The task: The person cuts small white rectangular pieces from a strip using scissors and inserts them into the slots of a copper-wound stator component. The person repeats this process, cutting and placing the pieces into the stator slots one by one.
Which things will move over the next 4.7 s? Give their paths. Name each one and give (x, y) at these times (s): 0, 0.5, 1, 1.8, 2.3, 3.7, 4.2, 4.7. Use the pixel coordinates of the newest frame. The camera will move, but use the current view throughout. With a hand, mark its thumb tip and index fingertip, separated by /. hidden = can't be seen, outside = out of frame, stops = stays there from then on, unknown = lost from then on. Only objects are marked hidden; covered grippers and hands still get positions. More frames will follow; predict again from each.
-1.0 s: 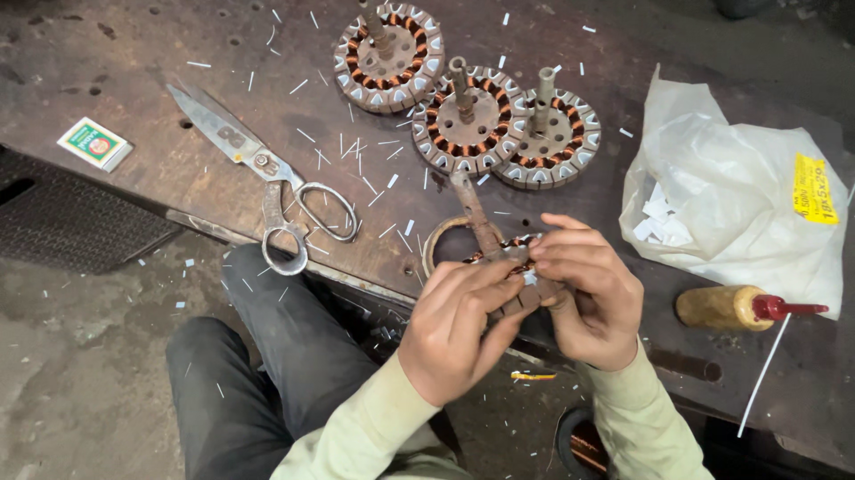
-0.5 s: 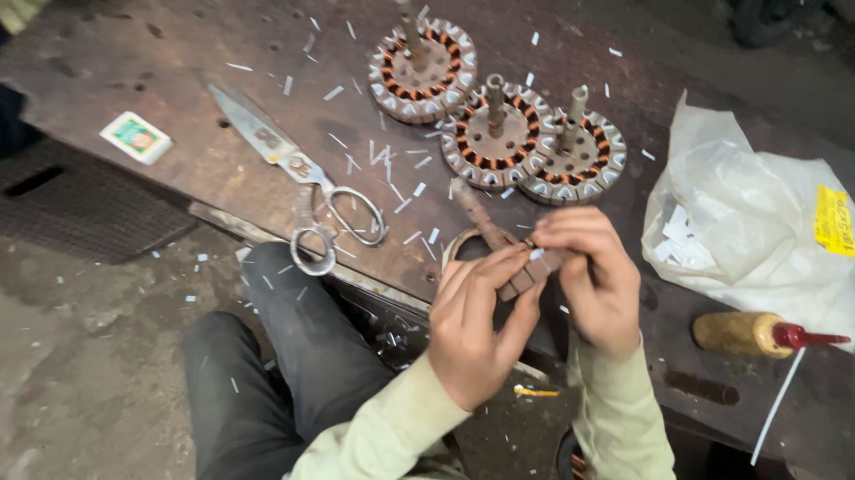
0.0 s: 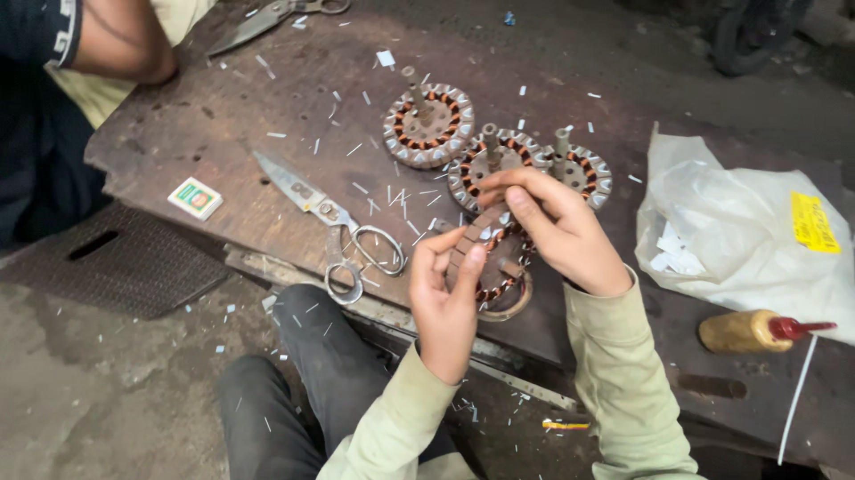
large silver scissors: (329, 211) (329, 211) (329, 211) (329, 211) (329, 211) (372, 337) (367, 335) (373, 325)
small white paper piece: hidden hidden hidden hidden hidden (309, 261) (335, 287) (340, 290)
left hand: (478, 250)/(464, 232) (632, 259)/(641, 240) (684, 250)/(685, 236) (673, 269)/(675, 267) (696, 272)/(699, 270) (313, 270)/(313, 248) (338, 291)/(337, 274) (340, 294)/(339, 278)
right hand: (509, 194)/(485, 187) (657, 301)/(647, 305) (636, 321)/(642, 322) (628, 319)/(636, 325) (632, 326)/(644, 319) (347, 382)/(356, 392) (325, 371)/(358, 372) (349, 361)/(363, 365)

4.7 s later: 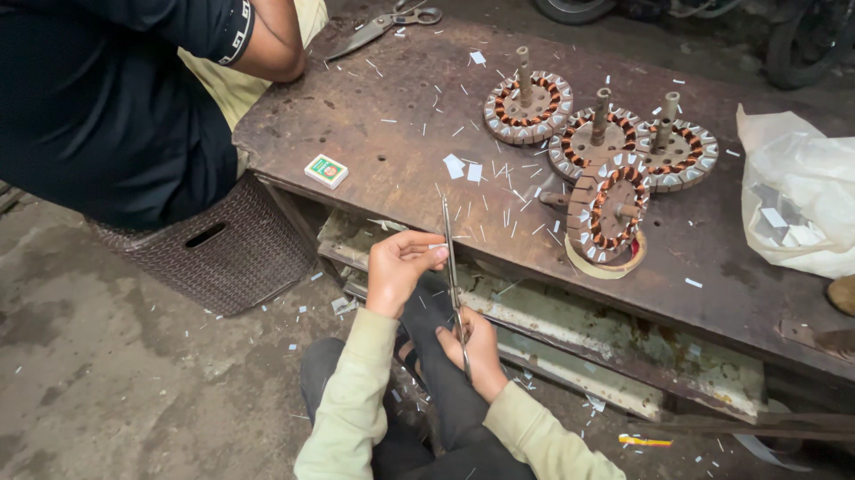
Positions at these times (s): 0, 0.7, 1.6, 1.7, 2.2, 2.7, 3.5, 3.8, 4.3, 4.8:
large silver scissors: (456, 301) (464, 302) (456, 346) (460, 346) (477, 365) (467, 375) (457, 353) (451, 359) (458, 365) (463, 370)
small white paper piece: (441, 249) (413, 242) (407, 242) (413, 247) (432, 281) (381, 285) (392, 247) (386, 244) (397, 273) (398, 290)
left hand: (442, 252)/(439, 240) (428, 246)/(425, 234) (403, 249)/(397, 223) (411, 256)/(404, 231) (426, 288)/(416, 266) (400, 296)/(384, 243) (392, 258)/(379, 238) (370, 254)/(364, 233) (395, 282)/(384, 251) (396, 299)/(380, 272)
right hand: (438, 330)/(452, 334) (446, 321)/(457, 331) (471, 394)/(463, 388) (475, 399)/(467, 387) (471, 444)/(467, 392) (495, 445)/(452, 400) (469, 394)/(451, 378) (468, 409)/(440, 380) (482, 421)/(455, 395) (458, 442)/(471, 414)

